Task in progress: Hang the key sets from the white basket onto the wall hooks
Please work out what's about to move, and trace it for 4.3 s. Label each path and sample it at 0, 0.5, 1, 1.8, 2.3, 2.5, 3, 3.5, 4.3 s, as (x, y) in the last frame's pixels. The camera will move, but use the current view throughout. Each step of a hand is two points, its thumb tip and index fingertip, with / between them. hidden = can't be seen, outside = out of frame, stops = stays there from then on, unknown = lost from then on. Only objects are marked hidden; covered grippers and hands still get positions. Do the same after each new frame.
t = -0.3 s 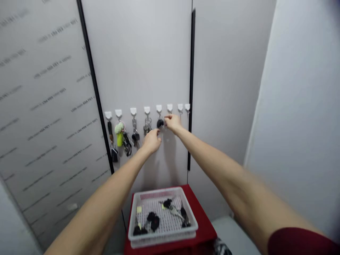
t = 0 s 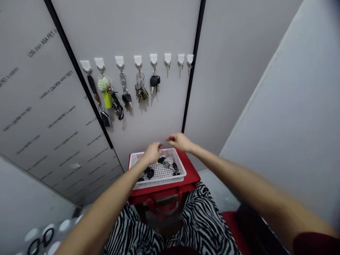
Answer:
black-headed key set: (163, 161) (164, 161) (162, 146) (168, 72) (168, 78) stops
black-headed key set: (149, 173) (149, 173) (149, 173) (149, 173) (149, 173) (147, 174) (151, 167) (172, 100) (183, 77)
left hand: (161, 151)/(163, 145) (160, 162)/(162, 158) (157, 148)/(159, 145) (164, 74)/(168, 67) (148, 149)/(152, 143) (138, 174)/(141, 170) (144, 170)/(144, 169) (170, 107)/(169, 101) (168, 119)/(169, 114)
right hand: (169, 141)/(166, 140) (165, 167)/(166, 163) (166, 144)/(165, 147) (171, 62)/(170, 66) (166, 125)/(162, 124) (152, 173)/(148, 170) (153, 162)/(153, 166) (175, 91)/(175, 94) (186, 88)/(183, 87)

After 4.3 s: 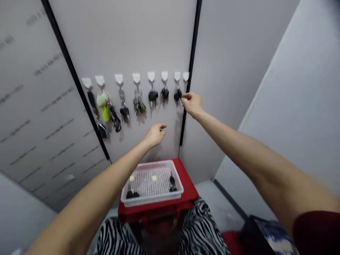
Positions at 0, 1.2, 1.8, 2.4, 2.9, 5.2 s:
keychain with neon green tag and ball charm: (108, 112) (108, 112) (108, 112) (108, 112) (108, 112) (157, 176)
key set with black fob and metal keys: (173, 184) (171, 140) (185, 88) (186, 92) (185, 89) (185, 89)
left hand: (164, 135)/(165, 129) (168, 142)/(170, 137) (182, 100)/(182, 93) (178, 112)/(179, 106) (143, 130)/(141, 121) (147, 184)/(154, 170)
right hand: (181, 105)/(178, 104) (170, 137)/(169, 137) (188, 82)/(188, 83) (192, 91)/(189, 90) (152, 132)/(150, 118) (164, 146)/(162, 147)

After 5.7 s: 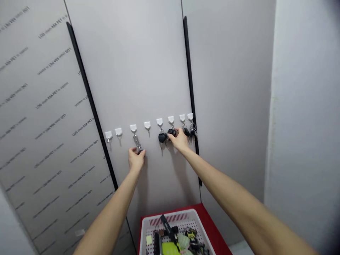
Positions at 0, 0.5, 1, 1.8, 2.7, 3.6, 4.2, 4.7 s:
keys with silver clip: (138, 146) (126, 129) (163, 138) (166, 199) hidden hidden hidden hidden
black-headed key set with round fob: (163, 137) (163, 137) (167, 135) (168, 213) (172, 234) (172, 234) hidden hidden
black-headed key set: (172, 132) (175, 126) (171, 121) (173, 196) hidden hidden hidden hidden
black-headed key set: (186, 132) (186, 132) (186, 132) (186, 132) (186, 113) (179, 138) hidden hidden
key set with black fob and metal keys: (193, 130) (193, 130) (193, 130) (193, 130) (188, 122) (184, 152) hidden hidden
left hand: (144, 150)/(136, 147) (128, 127)/(132, 123) (168, 137)/(168, 138) (172, 209)/(176, 204) (162, 232)/(165, 228) (157, 230)/(159, 226) (152, 227)/(152, 219) (144, 186)/(148, 200)
right hand: (170, 134)/(173, 130) (172, 131)/(175, 131) (171, 115)/(172, 118) (176, 204)/(171, 204) (190, 117)/(190, 119) (184, 148)/(181, 151) (200, 234)/(191, 219) (179, 183)/(183, 202)

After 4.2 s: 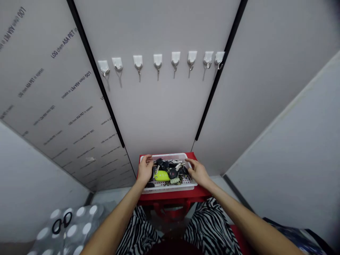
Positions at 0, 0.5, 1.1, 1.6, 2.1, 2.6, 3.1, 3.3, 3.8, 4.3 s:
black car fob with leather strap: (151, 175) (151, 175) (151, 175) (151, 175) (153, 167) (153, 168) (156, 156) (159, 158) (156, 152) (120, 113)
left hand: (151, 161)/(152, 157) (149, 130)/(152, 141) (146, 118)/(153, 137) (157, 154)/(152, 160) (152, 173)/(153, 160) (155, 175)/(156, 166) (155, 160)/(155, 154) (160, 170)/(162, 159) (155, 149)/(156, 148) (116, 96)/(118, 99)
right hand: (191, 169)/(185, 160) (185, 132)/(186, 147) (172, 116)/(171, 135) (154, 157)/(160, 161) (171, 164)/(169, 162) (176, 164)/(174, 162) (161, 152)/(155, 162) (163, 150)/(159, 151) (157, 151)/(156, 149) (115, 100)/(117, 102)

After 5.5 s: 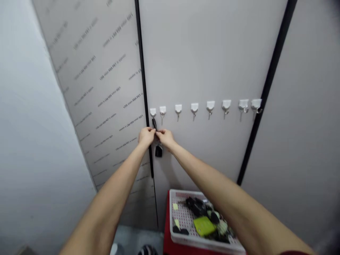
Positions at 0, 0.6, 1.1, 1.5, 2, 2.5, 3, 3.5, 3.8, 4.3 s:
keys with silver clip: hidden (194, 207) (195, 212) (186, 202) (189, 203) (187, 199) (184, 197) (169, 140) (164, 124) (168, 132)
left hand: (154, 130)/(153, 131) (189, 211)/(192, 201) (189, 212)/(194, 213) (183, 196)/(181, 194) (197, 205)/(196, 193) (189, 191)/(192, 191) (184, 185)/(185, 183) (167, 128)/(164, 127) (162, 113)/(161, 112) (164, 126)/(163, 122)
right hand: (156, 132)/(155, 132) (206, 212)/(200, 203) (213, 206)/(207, 205) (225, 200)/(224, 198) (217, 189)/(215, 187) (212, 187)/(210, 184) (186, 189)/(181, 184) (168, 133)/(168, 134) (163, 113)/(162, 117) (167, 121)/(163, 122)

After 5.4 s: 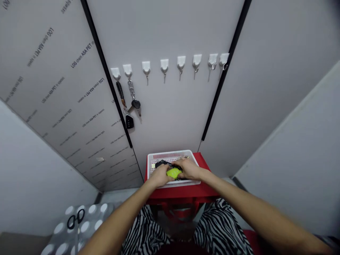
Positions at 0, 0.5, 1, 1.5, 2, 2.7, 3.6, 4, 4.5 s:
keychain with neon green tag and ball charm: (173, 172) (170, 152) (167, 136) (166, 139) (170, 149) (149, 124) (150, 118) stops
left hand: (174, 180)/(172, 170) (169, 157)/(166, 153) (157, 135)/(157, 135) (155, 141)/(155, 141) (169, 134)/(170, 129) (147, 95)/(148, 94) (152, 93)/(152, 94) (147, 119)/(147, 111) (166, 172)/(170, 165)
right hand: (178, 177)/(171, 166) (180, 154)/(177, 156) (185, 147)/(184, 148) (187, 138)/(187, 139) (169, 130)/(167, 127) (144, 88)/(146, 83) (145, 77)/(149, 83) (153, 111)/(157, 109) (177, 170)/(174, 166)

